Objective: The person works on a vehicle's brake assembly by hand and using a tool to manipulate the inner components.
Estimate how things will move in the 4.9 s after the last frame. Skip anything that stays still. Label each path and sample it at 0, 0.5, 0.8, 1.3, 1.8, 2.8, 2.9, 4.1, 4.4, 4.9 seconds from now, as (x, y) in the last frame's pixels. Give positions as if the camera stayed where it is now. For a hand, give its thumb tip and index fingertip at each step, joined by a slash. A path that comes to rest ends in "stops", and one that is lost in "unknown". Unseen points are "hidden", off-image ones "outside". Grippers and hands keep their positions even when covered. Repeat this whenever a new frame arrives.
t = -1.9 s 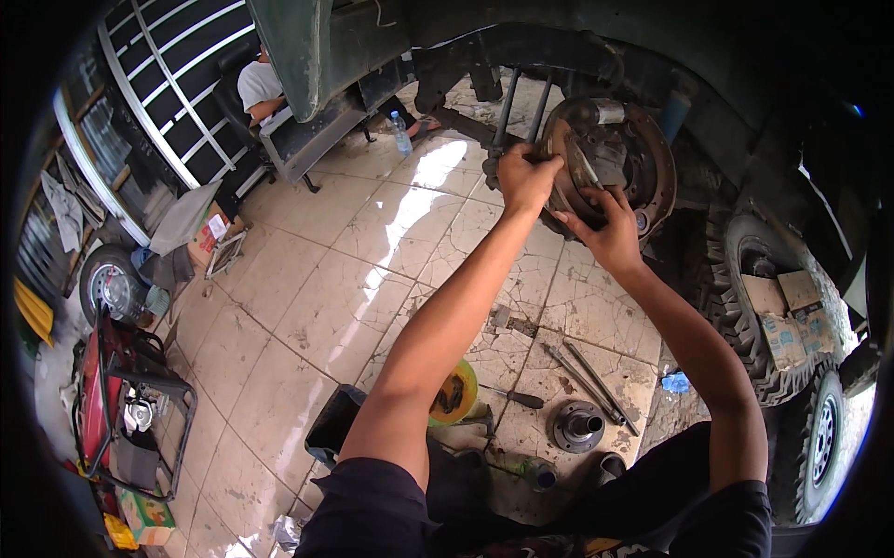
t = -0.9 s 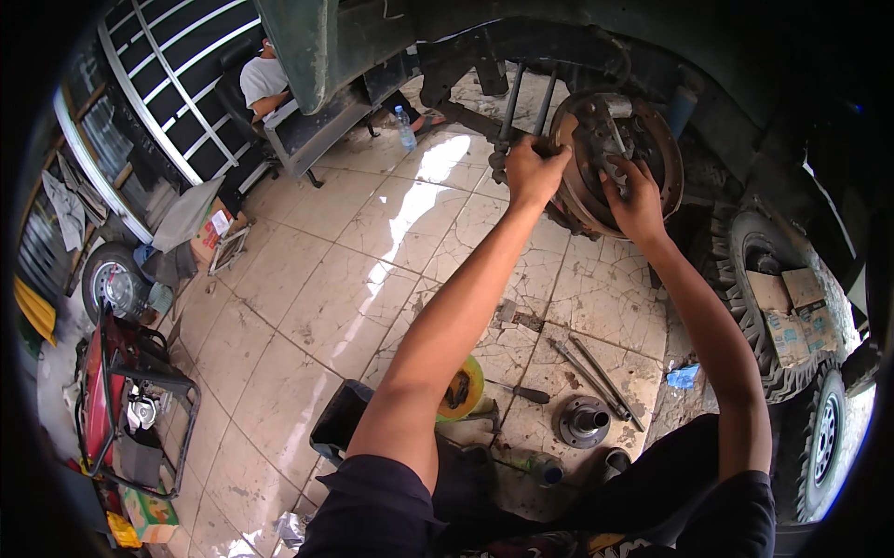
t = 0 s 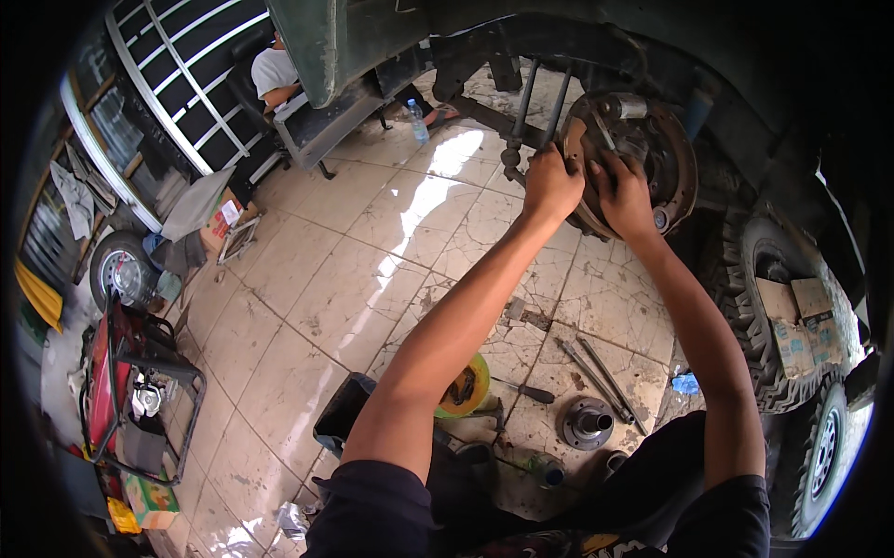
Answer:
small wire brush: (605, 135) (603, 135) (624, 129) (604, 154) (597, 145) (596, 155) (597, 156) (609, 156) (600, 154) (618, 201)
left hand: (573, 158)/(559, 157) (568, 168)/(560, 170) (567, 169)/(559, 167) (561, 167)/(558, 163) (554, 169)/(552, 165) (560, 168)/(556, 166) stops
right hand: (600, 168)/(605, 151) (596, 169)/(603, 153) (628, 167)/(625, 147) (621, 182)/(611, 166) (614, 175)/(602, 167) (612, 190)/(611, 185) (613, 191)/(612, 184) (638, 187)/(618, 168) (631, 188)/(620, 175) (651, 214)/(634, 207)

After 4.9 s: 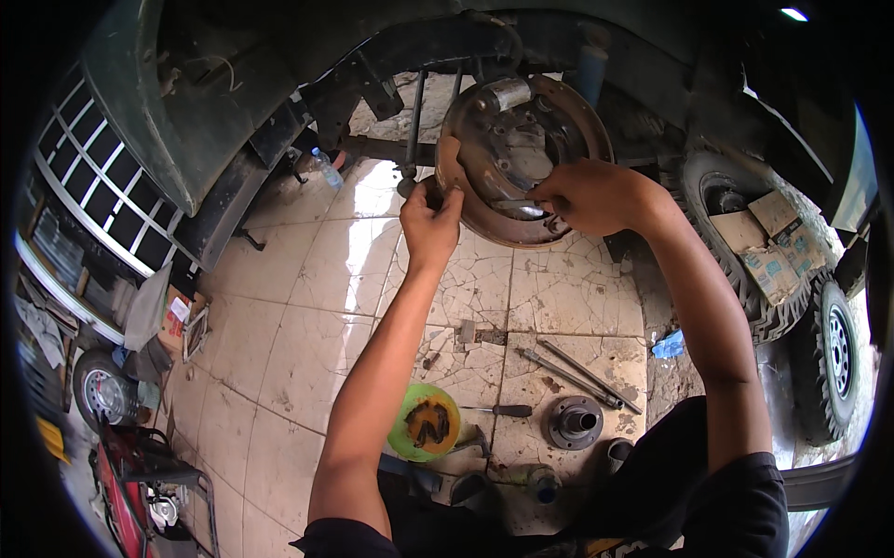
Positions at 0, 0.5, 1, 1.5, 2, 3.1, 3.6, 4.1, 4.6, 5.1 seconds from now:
small wire brush: (521, 204) (542, 123) (493, 168) (487, 160) (496, 161) (482, 174) (522, 203) (503, 193) (518, 207) (513, 196)
right hand: (561, 206)/(541, 204) (588, 147)/(566, 128) (550, 201)/(514, 168) (537, 196)/(508, 171) (549, 193)/(509, 169) (520, 205)/(517, 200) (562, 209)/(544, 203) (549, 223)/(533, 217) (557, 230)/(537, 223) (558, 219)/(545, 216)

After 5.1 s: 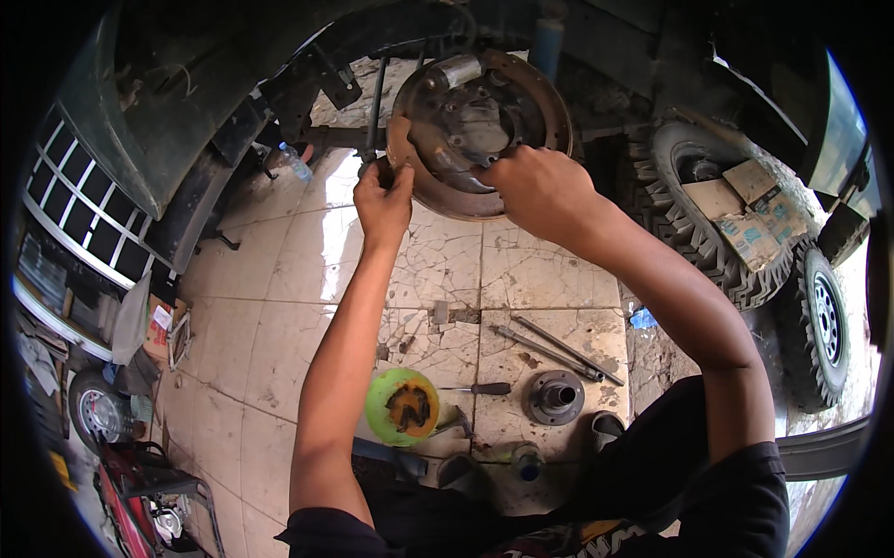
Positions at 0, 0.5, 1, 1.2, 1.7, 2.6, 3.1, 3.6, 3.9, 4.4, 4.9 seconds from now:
small wire brush: (468, 170) (467, 176) (525, 172) (525, 166) (561, 97) (474, 168) (543, 168) (536, 115) (447, 126) (443, 131) (424, 136)
right hand: (515, 190)/(503, 188) (525, 182)/(503, 183) (571, 161)/(549, 156) (563, 167)/(545, 158) (579, 124)/(570, 117) (500, 182)/(507, 173) (559, 168)/(576, 179) (555, 127)/(547, 135) (474, 140)/(461, 129) (471, 151)/(455, 143) (463, 162)/(441, 153)

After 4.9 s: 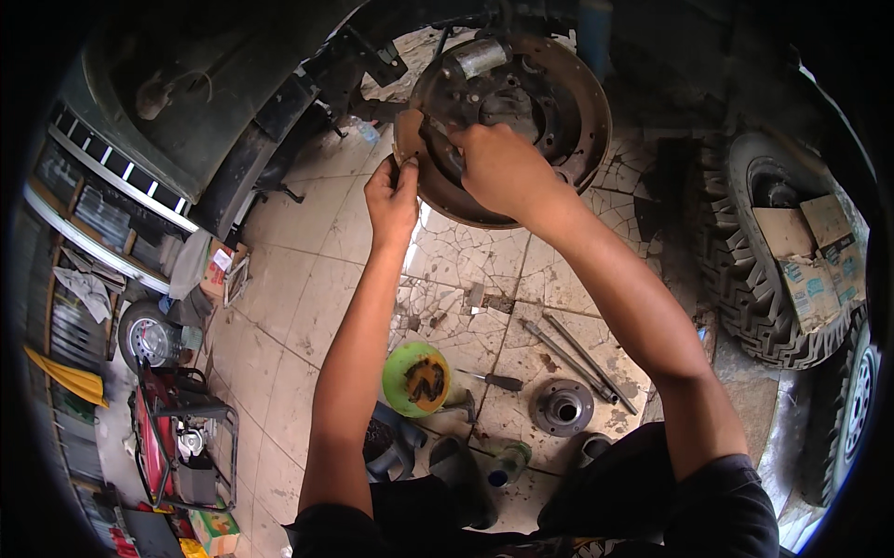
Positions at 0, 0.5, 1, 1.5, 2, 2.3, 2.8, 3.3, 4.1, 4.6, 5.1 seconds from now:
small wire brush: (440, 130) (444, 144) (535, 118) (498, 159) (502, 187) (496, 170) (507, 168) (465, 131) (479, 131) (473, 127) (472, 156)
left hand: (413, 158)/(419, 156) (414, 162)/(421, 159) (421, 156)/(425, 151) (422, 154)/(426, 152) (425, 149)/(429, 151) stops
right hand: (480, 160)/(460, 148) (489, 180)/(467, 158) (554, 145)/(543, 129) (527, 179)/(512, 161) (536, 210)/(518, 187) (537, 201)/(517, 180) (545, 192)/(528, 181) (501, 170)/(482, 134) (519, 162)/(491, 134) (512, 162)/(486, 134) (507, 188)/(481, 159)

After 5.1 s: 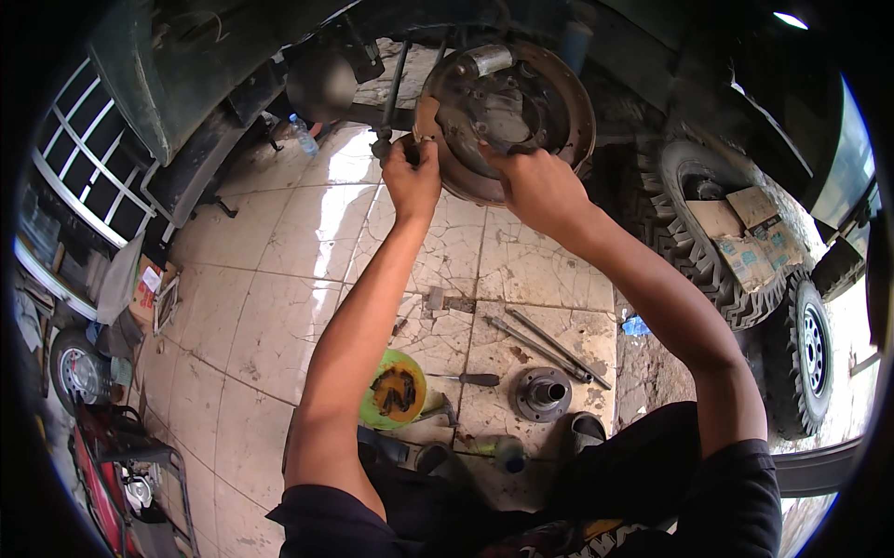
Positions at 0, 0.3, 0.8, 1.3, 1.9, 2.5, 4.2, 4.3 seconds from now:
small wire brush: (479, 142) (481, 127) (489, 138) (493, 148) (483, 131) (484, 142) (565, 130) (579, 121)
right hand: (512, 173)/(486, 146) (519, 164)/(496, 139) (521, 166)/(497, 143) (525, 177)/(500, 151) (514, 170)/(492, 141) (515, 176)/(494, 147) (589, 154)/(581, 144) (594, 144)/(592, 139)

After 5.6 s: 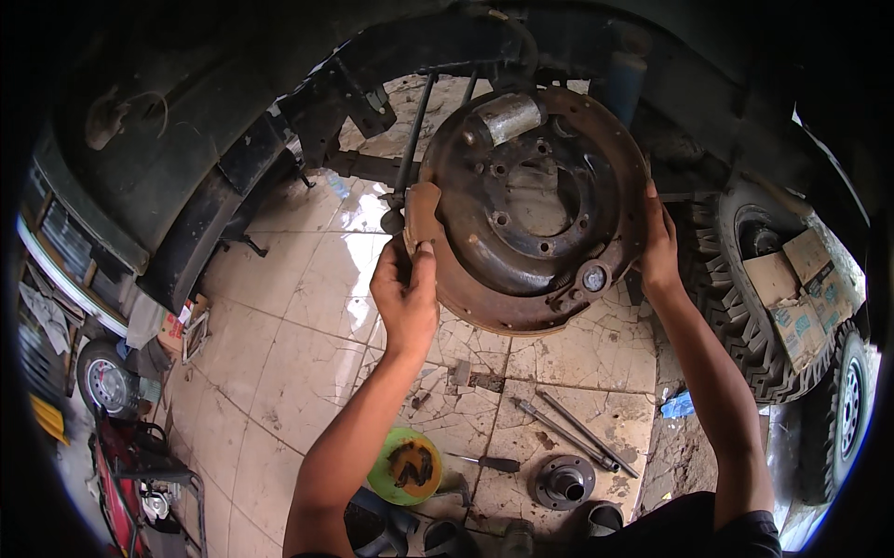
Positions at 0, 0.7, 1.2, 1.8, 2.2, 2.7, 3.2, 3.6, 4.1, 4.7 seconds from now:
rusty drum brake backing plate assembly: (531, 209) (522, 207) (526, 202) (534, 197) (529, 193) (541, 195) (546, 199) stops
small wire brush: (650, 170) (633, 168) (628, 174) (640, 173) (648, 172) (658, 172) (543, 345) (551, 319) (593, 310) (640, 298)
left hand: (423, 247)/(428, 241) (410, 238)/(418, 238) (412, 218)/(416, 220) (432, 164)/(425, 156) (409, 183)/(422, 178) (426, 173)/(446, 191) (462, 168)/(456, 180) (463, 171)/(452, 177) (457, 175)/(453, 186) (466, 176)/(446, 180)
right hand: (653, 185)/(632, 190) (637, 184)/(628, 194) (633, 185)/(617, 196) (636, 186)/(621, 193) (630, 179)/(618, 197) (656, 186)/(658, 189) (566, 371)/(571, 367) (585, 349)/(581, 336) (626, 335)/(626, 334) (665, 306)/(664, 314)

